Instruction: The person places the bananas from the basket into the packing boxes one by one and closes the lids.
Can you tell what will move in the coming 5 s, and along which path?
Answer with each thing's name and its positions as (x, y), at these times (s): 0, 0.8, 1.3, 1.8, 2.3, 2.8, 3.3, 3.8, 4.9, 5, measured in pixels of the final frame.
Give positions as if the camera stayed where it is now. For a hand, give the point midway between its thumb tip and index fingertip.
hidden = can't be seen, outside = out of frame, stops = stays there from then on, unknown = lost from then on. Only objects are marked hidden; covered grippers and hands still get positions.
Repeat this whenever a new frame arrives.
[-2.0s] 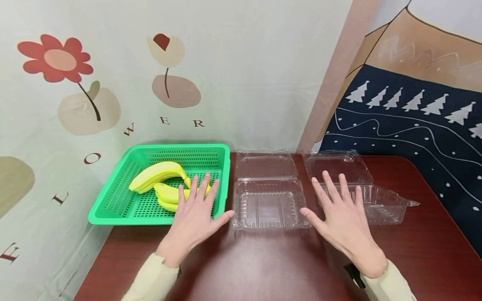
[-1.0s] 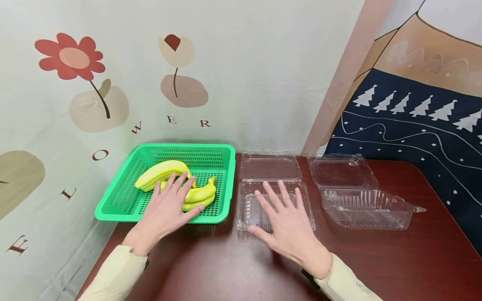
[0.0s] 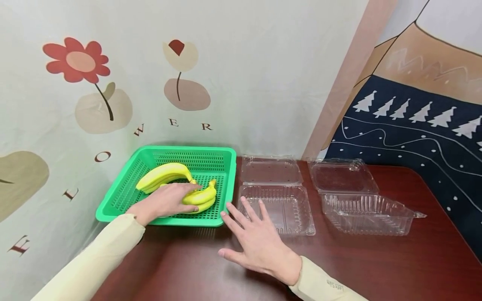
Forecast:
yellow banana bunch: (193, 199) (195, 197) (192, 191) (206, 186) (238, 190) (279, 201) (296, 212) (293, 216) (283, 216) (283, 215)
left hand: (193, 199) (185, 198) (178, 194) (190, 188) (223, 190) (261, 201) (277, 213) (279, 217) stops
right hand: (213, 232) (212, 234) (214, 233) (242, 223) (276, 207) (299, 201) (308, 199) (305, 200) (290, 198) (289, 198)

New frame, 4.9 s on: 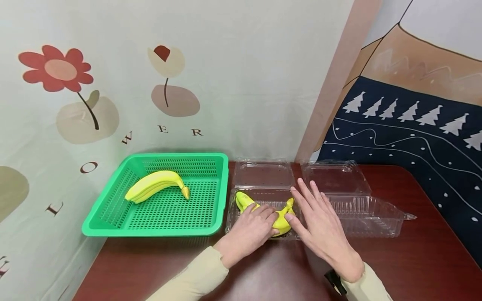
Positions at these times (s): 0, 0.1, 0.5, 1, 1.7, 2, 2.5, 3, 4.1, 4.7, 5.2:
clear plastic clamshell box: (266, 207) (266, 207) (266, 207) (266, 207) (273, 208) (276, 210) stops
left hand: (272, 224) (272, 224) (262, 218) (254, 208) (263, 213) (263, 214) (251, 194) (244, 186) (238, 182) (236, 176) (236, 175)
right hand: (283, 202) (283, 202) (274, 203) (277, 199) (290, 201) (296, 205) (296, 192) (296, 188) (301, 183) (308, 177) (308, 176)

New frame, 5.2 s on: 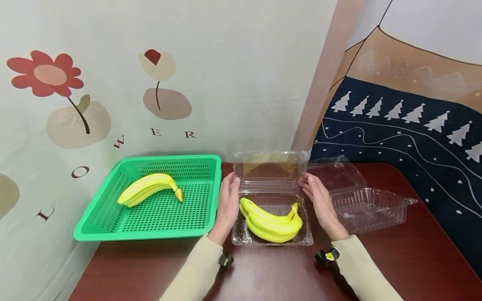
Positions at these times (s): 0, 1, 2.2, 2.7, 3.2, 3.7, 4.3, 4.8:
left hand: (229, 175) (228, 193) (232, 220) (231, 224) stops
right hand: (300, 175) (305, 192) (299, 220) (299, 223) stops

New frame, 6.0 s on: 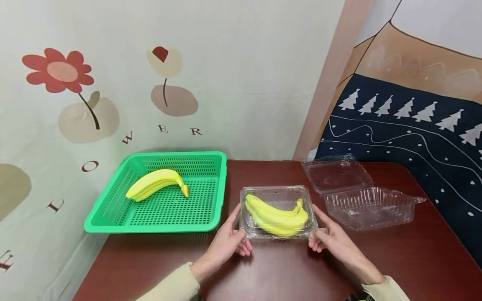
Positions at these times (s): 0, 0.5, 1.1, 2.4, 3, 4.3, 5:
yellow banana bunch: (276, 218) (276, 218) (276, 218) (275, 215) (270, 202) (270, 195) (270, 195)
clear plastic clamshell box: (277, 213) (277, 213) (277, 213) (276, 210) (272, 196) (270, 189) (270, 189)
left hand: (235, 220) (236, 219) (236, 218) (254, 220) (249, 206) (271, 211) (335, 231)
right hand: (306, 220) (307, 220) (304, 218) (297, 216) (291, 201) (315, 206) (407, 178)

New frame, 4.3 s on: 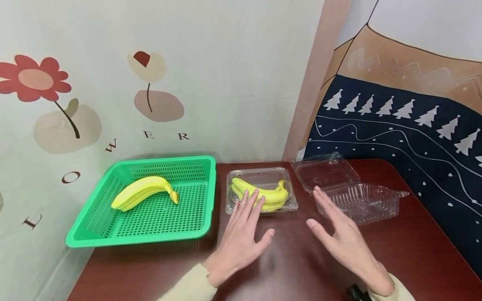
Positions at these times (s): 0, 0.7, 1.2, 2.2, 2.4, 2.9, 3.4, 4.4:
clear plastic clamshell box: (352, 199) (352, 199) (352, 200) (340, 208) stops
left hand: (262, 213) (326, 229) (342, 231) (326, 239) (326, 237) (300, 225) (265, 210) (177, 186)
right hand: (305, 205) (391, 174) (388, 189) (377, 210) (380, 206) (387, 191) (351, 188) (238, 215)

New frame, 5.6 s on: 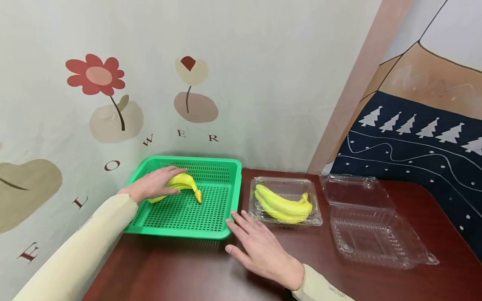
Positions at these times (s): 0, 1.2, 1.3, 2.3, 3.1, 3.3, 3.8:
yellow banana bunch: (173, 181) (183, 176) (185, 175) (250, 176) (329, 199) (349, 204) (387, 217)
left hand: (176, 181) (180, 173) (181, 173) (244, 176) (322, 199) (344, 203) (379, 218)
right hand: (219, 233) (230, 240) (233, 240) (320, 232) (402, 224) (410, 227) (418, 233)

